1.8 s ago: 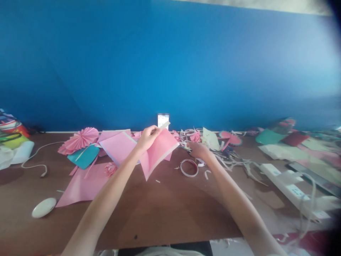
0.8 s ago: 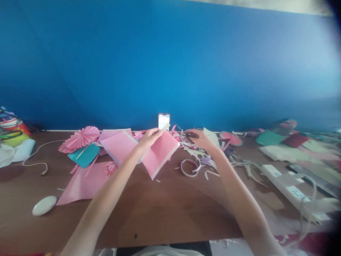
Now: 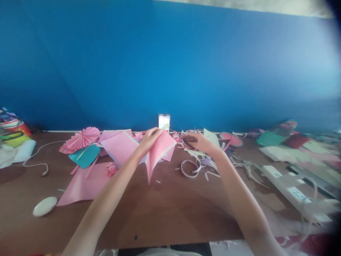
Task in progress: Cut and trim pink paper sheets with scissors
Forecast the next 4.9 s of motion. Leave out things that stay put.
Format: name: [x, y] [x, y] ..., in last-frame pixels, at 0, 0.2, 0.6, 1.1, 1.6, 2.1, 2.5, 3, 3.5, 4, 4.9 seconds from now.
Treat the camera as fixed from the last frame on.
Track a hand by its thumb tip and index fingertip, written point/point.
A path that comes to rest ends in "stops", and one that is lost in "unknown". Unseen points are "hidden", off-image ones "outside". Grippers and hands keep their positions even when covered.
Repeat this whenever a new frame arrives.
pink paper sheet with white taped edges: [158, 151] [159, 153] [161, 155] [163, 153] [164, 152] [159, 156] [169, 167] [166, 162] [164, 161] [155, 171] [160, 169]
black-handled scissors: [185, 137] [185, 138] [180, 138] [179, 138] [178, 139] [180, 130] [176, 133] [181, 131] [179, 136] [178, 138] [184, 131]
left hand: [162, 130]/[162, 135] [162, 129]/[162, 135] [166, 133]/[168, 136] [165, 133]/[167, 136] [165, 132]/[166, 136] [162, 131]/[158, 136] [168, 132]/[171, 137] [169, 136]/[168, 139] [159, 138]/[163, 138] [165, 132]/[163, 141] [164, 134]/[166, 140]
right hand: [184, 143]/[181, 140] [186, 145]/[181, 140] [181, 147]/[174, 141] [178, 147]/[172, 141] [177, 146]/[172, 141] [178, 138]/[177, 131] [174, 140]/[173, 133] [180, 136]/[178, 130] [183, 135]/[177, 136] [186, 138]/[173, 139] [189, 131]/[182, 132]

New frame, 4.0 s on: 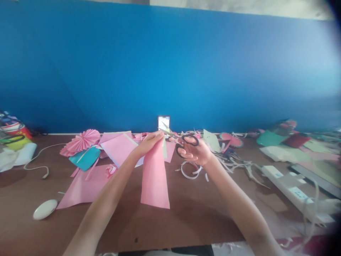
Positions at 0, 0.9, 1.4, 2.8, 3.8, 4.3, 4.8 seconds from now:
pink paper sheet with white taped edges: [155, 173] [160, 170] [155, 177] [174, 164] [169, 155] [172, 156] [172, 154]
black-handled scissors: [177, 139] [183, 132] [176, 140] [173, 139] [173, 143] stops
left hand: [164, 134]/[162, 143] [164, 135]/[166, 141] [164, 136]/[165, 139] [167, 139]/[167, 136] stops
right hand: [185, 139]/[173, 141] [188, 132]/[182, 134] [181, 139]/[175, 141] [172, 148]/[173, 140] [177, 149]/[172, 143] stops

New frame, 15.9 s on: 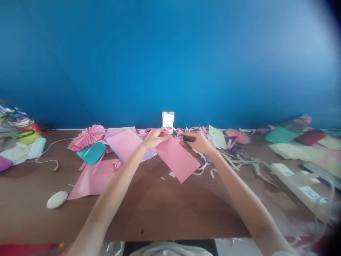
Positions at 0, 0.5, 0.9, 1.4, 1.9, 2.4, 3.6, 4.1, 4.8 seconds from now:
pink paper sheet with white taped edges: hidden [172, 172] [170, 176] [171, 176] [167, 179] [170, 186] stops
black-handled scissors: [183, 136] [183, 135] [180, 137] [181, 138] [185, 132] [180, 136] [180, 140] [190, 130] [186, 132]
right hand: [183, 141]/[179, 134] [180, 143]/[179, 132] [180, 144]/[178, 131] [180, 146]/[177, 131] [185, 139]/[184, 131] [185, 143]/[179, 137] [187, 144]/[181, 139] [185, 136]/[185, 131] [182, 139]/[181, 134]

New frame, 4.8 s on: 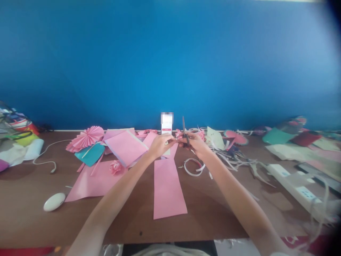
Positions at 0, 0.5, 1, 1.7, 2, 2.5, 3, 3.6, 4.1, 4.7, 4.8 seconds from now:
pink paper sheet with white taped edges: [168, 188] [168, 188] [168, 188] [169, 186] [167, 182] [152, 168] [155, 158] [155, 156] [161, 157] [168, 172] [166, 169]
black-handled scissors: [185, 134] [185, 134] [185, 133] [186, 132] [185, 133] [185, 133] [181, 138] [181, 139] [182, 135] [172, 142] [174, 140]
left hand: [177, 142]/[176, 143] [157, 134]/[160, 134] [163, 147]/[165, 146] [168, 166]/[168, 160] [167, 156]/[168, 156] [160, 140]/[158, 142] [158, 137]/[156, 138] [157, 136]/[155, 137] [159, 138]/[161, 137] [169, 143]/[169, 142] [171, 143]/[168, 145]
right hand: [180, 140]/[180, 135] [182, 141]/[181, 135] [183, 142]/[182, 135] [184, 142]/[184, 134] [184, 141]/[184, 134] [183, 141]/[183, 135] [181, 145]/[180, 138] [181, 146]/[179, 139] [177, 144]/[176, 137] [173, 151]/[171, 143] [173, 149]/[171, 141]

